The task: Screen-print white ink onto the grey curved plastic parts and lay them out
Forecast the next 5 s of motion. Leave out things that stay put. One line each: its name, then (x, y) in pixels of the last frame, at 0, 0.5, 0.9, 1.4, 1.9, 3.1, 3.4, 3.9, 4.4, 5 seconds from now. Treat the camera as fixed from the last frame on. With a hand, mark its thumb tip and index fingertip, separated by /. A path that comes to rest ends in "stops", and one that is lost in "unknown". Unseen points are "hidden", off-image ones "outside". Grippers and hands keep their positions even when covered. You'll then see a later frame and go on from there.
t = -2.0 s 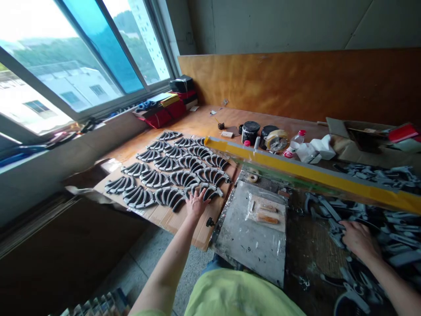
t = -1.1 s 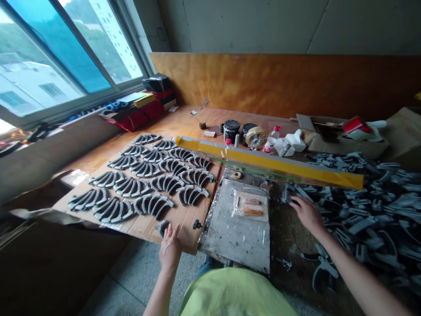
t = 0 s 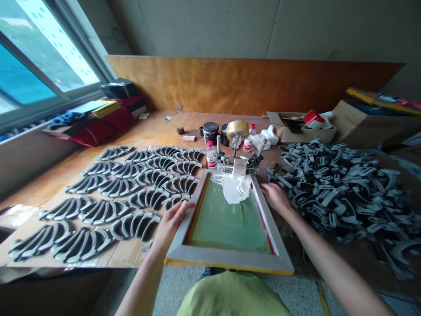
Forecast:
hinged screen-printing frame with green mesh: (228, 219) (226, 220) (227, 220) (228, 222) (237, 171) (246, 160) stops
small ink-covered squeegee: hidden (235, 181) (243, 196) (234, 180) hidden hidden hidden hidden hidden hidden
grey curved plastic part: hidden hidden hidden hidden (240, 201) (160, 210) (160, 209) (161, 209) (183, 213) (194, 210)
grey curved plastic part: hidden hidden hidden hidden hidden (306, 223) (307, 228) (307, 230) stops
left hand: (187, 203)/(193, 203) (198, 219)/(197, 212) (197, 219)/(197, 213) (197, 218)/(196, 212) (184, 164)/(191, 167) (166, 212)/(163, 219) (166, 213)/(161, 214) (166, 211)/(162, 212) (182, 209)/(180, 218) (191, 216)/(190, 215)
right hand: (257, 188)/(254, 182) (241, 185)/(237, 187) (248, 199)/(242, 204) (236, 188)/(229, 179) (259, 182)/(259, 183) (300, 223)/(301, 220) (301, 227)/(302, 224) (302, 229)/(301, 227) (304, 231)/(303, 229) (305, 231)/(305, 230)

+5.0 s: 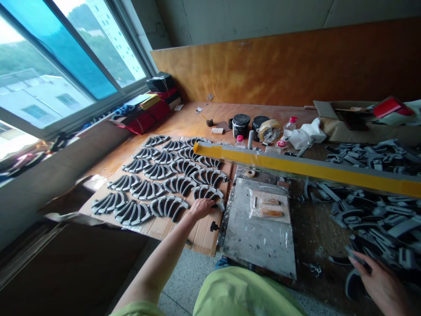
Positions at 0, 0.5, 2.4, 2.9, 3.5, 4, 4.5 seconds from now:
white wiping cloth: hidden hidden hidden hidden (332, 184) (321, 226) (274, 236)
grey curved plastic part: (181, 241) (181, 241) hidden hidden (272, 219) (269, 240) (257, 236)
grey curved plastic part: (359, 261) (360, 262) (315, 177) hidden hidden hidden hidden
right hand: (352, 259)/(351, 256) (352, 261)/(351, 258) (309, 187)/(305, 184) (284, 163)/(287, 162) (338, 184)/(332, 176) (327, 225)/(327, 215) (269, 232)/(273, 235)

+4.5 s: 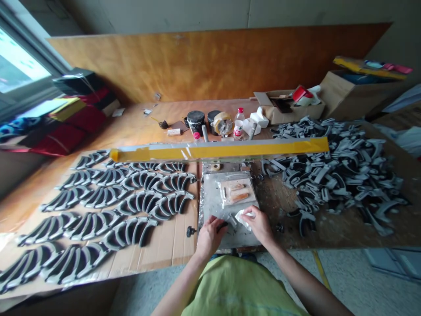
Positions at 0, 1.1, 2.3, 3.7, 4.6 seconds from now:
white wiping cloth: (245, 217) (254, 220) (253, 218) (262, 158) hidden
grey curved plastic part: (225, 224) (228, 221) (243, 220) (255, 213) (266, 192)
left hand: (224, 228)/(225, 223) (228, 225)/(224, 225) (254, 230)/(249, 228) (263, 214)/(255, 217) (271, 202)/(266, 198)
right hand: (241, 215)/(244, 216) (252, 219)/(253, 211) (256, 211)/(257, 207) (263, 159)/(263, 159) unknown

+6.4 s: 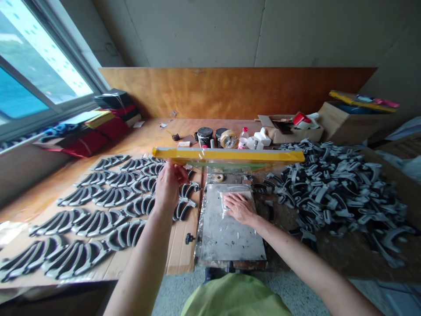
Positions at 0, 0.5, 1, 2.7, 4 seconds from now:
hinged screen-printing frame with green mesh: (229, 161) (225, 221) (225, 221) (228, 191) (221, 162)
small ink-covered squeegee: hidden (240, 162) (234, 180) hidden hidden
grey curved plastic part: (230, 203) hidden hidden hidden (169, 247)
left hand: (171, 159)/(182, 166) (193, 221)/(191, 212) (195, 223)/(194, 217) (176, 181)/(185, 180) (178, 197)/(179, 202)
right hand: (226, 214)/(223, 204) (245, 179)/(242, 167) (236, 185)/(237, 182) (256, 178)/(254, 177) (244, 203)/(240, 200)

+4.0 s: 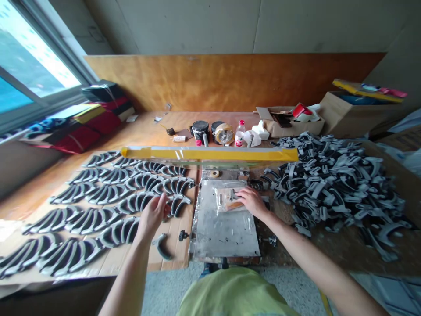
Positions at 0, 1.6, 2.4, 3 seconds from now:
hinged screen-printing frame with green mesh: (214, 159) (222, 155) (223, 188) (221, 218)
grey curved plastic part: (237, 197) (228, 201) hidden hidden
left hand: (167, 197)/(170, 201) (147, 154)/(162, 169) (148, 177)/(166, 183) (187, 227)/(187, 218)
right hand: (239, 200)/(235, 197) (224, 170)/(224, 175) (267, 175)/(265, 176) (225, 180)/(225, 175)

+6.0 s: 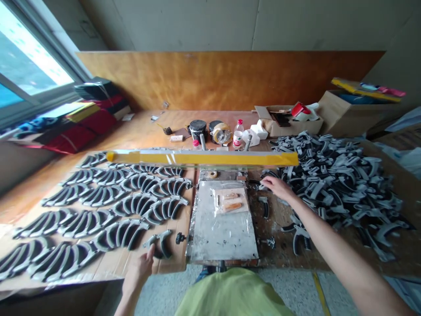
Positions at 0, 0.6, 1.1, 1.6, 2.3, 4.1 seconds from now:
hinged screen-printing frame with green mesh: (209, 163) (218, 160) (218, 221) (218, 219) (218, 221) (229, 157)
small ink-covered squeegee: hidden hidden hidden (223, 199) (220, 177) hidden
grey curved plastic part: (266, 181) (219, 201) hidden hidden hidden hidden
right hand: (261, 182)/(261, 185) (218, 208)/(214, 198) (244, 177)/(242, 168) (232, 197)/(226, 200) (223, 185)/(217, 176) (242, 192)/(240, 192)

